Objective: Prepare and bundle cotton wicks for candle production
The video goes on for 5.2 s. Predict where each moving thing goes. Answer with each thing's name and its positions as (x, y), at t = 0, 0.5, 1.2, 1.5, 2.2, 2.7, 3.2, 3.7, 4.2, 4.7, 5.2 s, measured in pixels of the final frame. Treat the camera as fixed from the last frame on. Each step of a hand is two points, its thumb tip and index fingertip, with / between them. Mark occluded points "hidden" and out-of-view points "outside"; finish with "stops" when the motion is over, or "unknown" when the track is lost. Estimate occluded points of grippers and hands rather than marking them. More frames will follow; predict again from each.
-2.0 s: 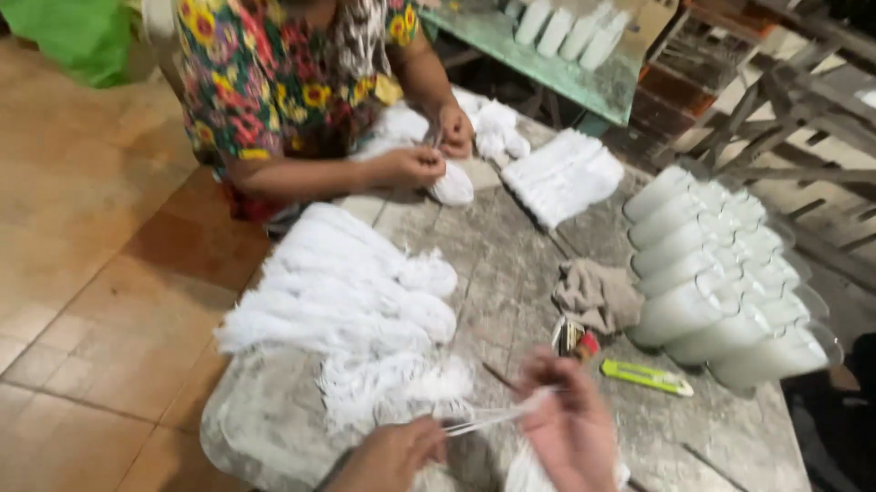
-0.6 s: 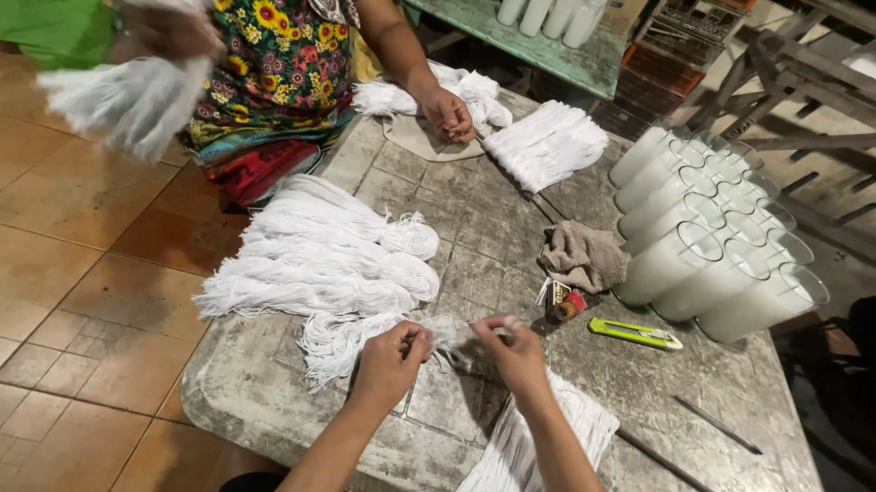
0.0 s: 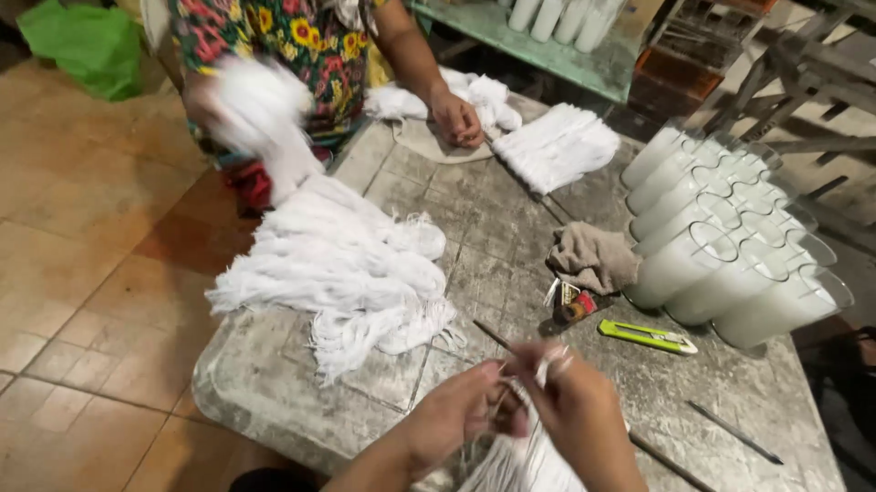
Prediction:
small bunch of white cotton wicks: (534, 383) (551, 382) (450, 405) (471, 403) (501, 389) (446, 417) (473, 433) (497, 422) (487, 421) (465, 444) (477, 432)
left hand: (488, 372)/(526, 369) (362, 404)/(373, 384) (375, 410)/(382, 404) (441, 422)/(437, 368) (399, 411)/(404, 407) (439, 449)/(439, 451) (457, 432)/(466, 412) (480, 432)/(477, 429) (471, 429)/(476, 416) (448, 408)/(448, 415) (451, 407)/(452, 417)
right hand: (522, 385)/(520, 373) (538, 375)/(546, 376) (420, 398)/(421, 402) (436, 413)/(445, 407) (477, 399)/(482, 383) (423, 424)/(423, 413) (470, 433)/(473, 428) (486, 422)/(487, 420) (481, 428)/(474, 423) (473, 425)/(472, 437) (473, 429)/(470, 408)

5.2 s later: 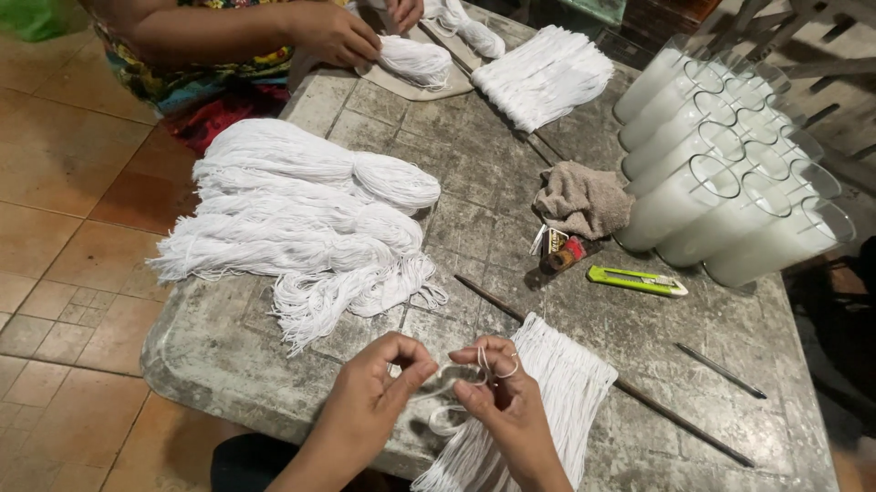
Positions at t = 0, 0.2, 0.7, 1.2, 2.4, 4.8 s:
small bunch of white cotton wicks: (458, 390) (472, 374) (474, 376) (460, 387) (463, 370) hidden
left hand: (428, 365)/(431, 376) (449, 367)/(442, 381) (449, 375)/(445, 379) (436, 403)/(435, 408) (445, 389)/(440, 385) (411, 286)/(422, 269)
right hand: (455, 386)/(451, 363) (445, 384)/(444, 376) (456, 378)/(454, 377) (453, 370)/(454, 366) (498, 342)/(451, 324) unknown

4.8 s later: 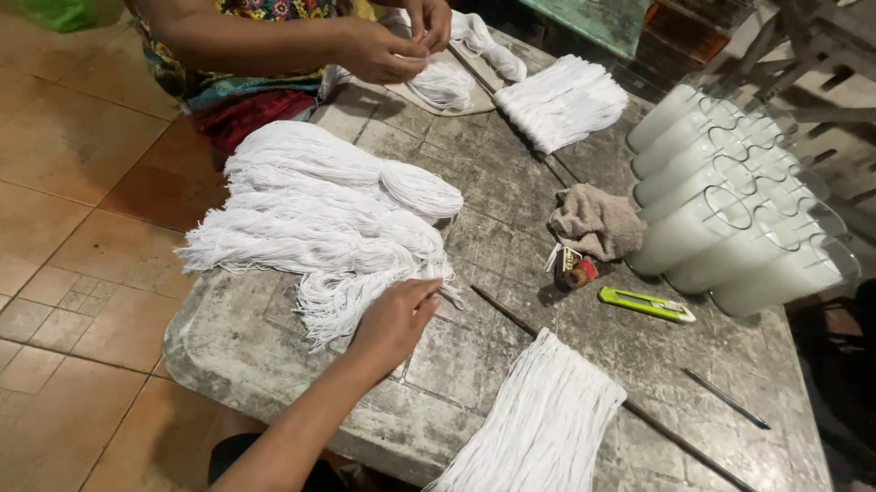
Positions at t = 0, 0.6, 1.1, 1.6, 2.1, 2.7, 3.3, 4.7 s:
small bunch of white cotton wicks: hidden (602, 359) (471, 350) (467, 362) (580, 366) (482, 375) (484, 410) (476, 400)
left hand: (436, 301)/(447, 284) (391, 362)/(401, 339) (405, 375)/(396, 361) (448, 370)/(455, 338) (394, 366)/(402, 363) (444, 401)/(460, 410) (471, 404)/(475, 386) (453, 373)/(452, 379)

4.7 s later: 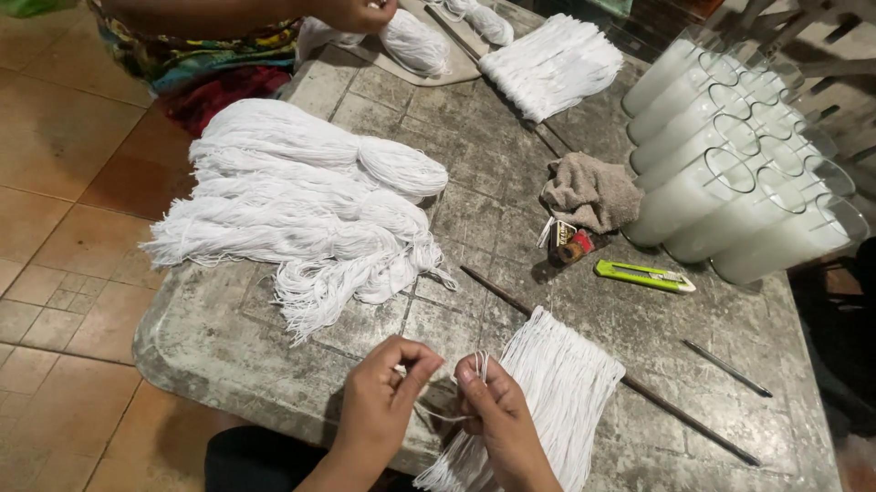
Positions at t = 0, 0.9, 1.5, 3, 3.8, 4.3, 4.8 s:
small bunch of white cotton wicks: (463, 388) (474, 367) (479, 374) (454, 388) (457, 373) (457, 376) (463, 368)
left hand: (436, 363)/(436, 368) (445, 353)/(439, 365) (457, 355)/(444, 365) (448, 363)/(446, 367) (449, 366)/(442, 352) (453, 370)/(444, 363) (448, 377)/(447, 367)
right hand: (462, 371)/(458, 382) (451, 378)/(446, 368) (449, 375)/(451, 372) (457, 373)/(443, 390) (503, 348)/(450, 323) (482, 349)/(445, 321) (484, 333)/(476, 331)

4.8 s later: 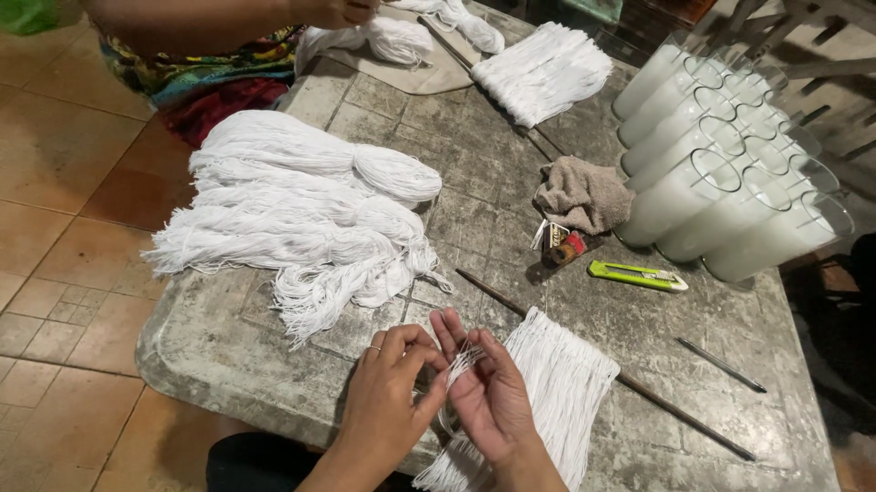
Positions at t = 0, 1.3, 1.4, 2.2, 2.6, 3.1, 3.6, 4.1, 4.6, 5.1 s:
small bunch of white cotton wicks: (458, 369) (475, 355) (468, 337) (446, 308) (493, 297) (589, 380) (590, 320) (418, 346) stops
left hand: (444, 378)/(442, 368) (421, 362)/(424, 375) (408, 333)/(405, 321) (398, 281)/(403, 271) (393, 282)/(406, 265) (445, 305)/(476, 297) (374, 355)/(383, 332) (371, 377)/(368, 368) (366, 375)/(362, 376) (369, 381)/(360, 381)
right hand: (478, 335)/(470, 332) (537, 301)/(529, 310) (501, 292)/(496, 302) (428, 264)/(433, 256) (474, 309)/(474, 301) (526, 404)/(536, 389) (571, 315)/(584, 301) (387, 380)/(392, 365) (394, 375)/(399, 372) (394, 378)/(401, 371)

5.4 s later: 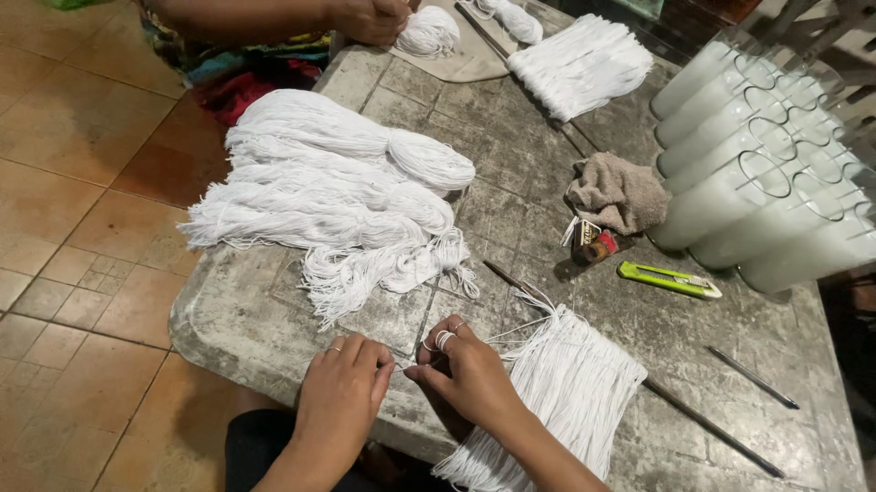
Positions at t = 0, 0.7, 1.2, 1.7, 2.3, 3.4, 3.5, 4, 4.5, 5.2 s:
small bunch of white cotton wicks: (445, 343) (449, 348) (624, 305) (589, 305) (575, 326) (485, 347) (472, 352) (463, 377) (469, 379) (467, 369)
left hand: (390, 369)/(385, 364) (407, 361)/(401, 355) (412, 339)/(425, 338) (501, 413)/(507, 407) (391, 334)/(397, 341) (356, 439)/(338, 418) (356, 433)/(341, 420) (421, 398)/(411, 386) (410, 372)/(422, 348) (426, 367)/(431, 352)
right hand: (409, 374)/(426, 365) (412, 370)/(416, 364) (591, 287)/(595, 288) (560, 280)/(555, 276) (590, 282)/(586, 284) (452, 358)/(448, 359) (436, 369)/(433, 368) (431, 396)/(422, 396) (438, 396)/(427, 398) (437, 390)/(434, 388)

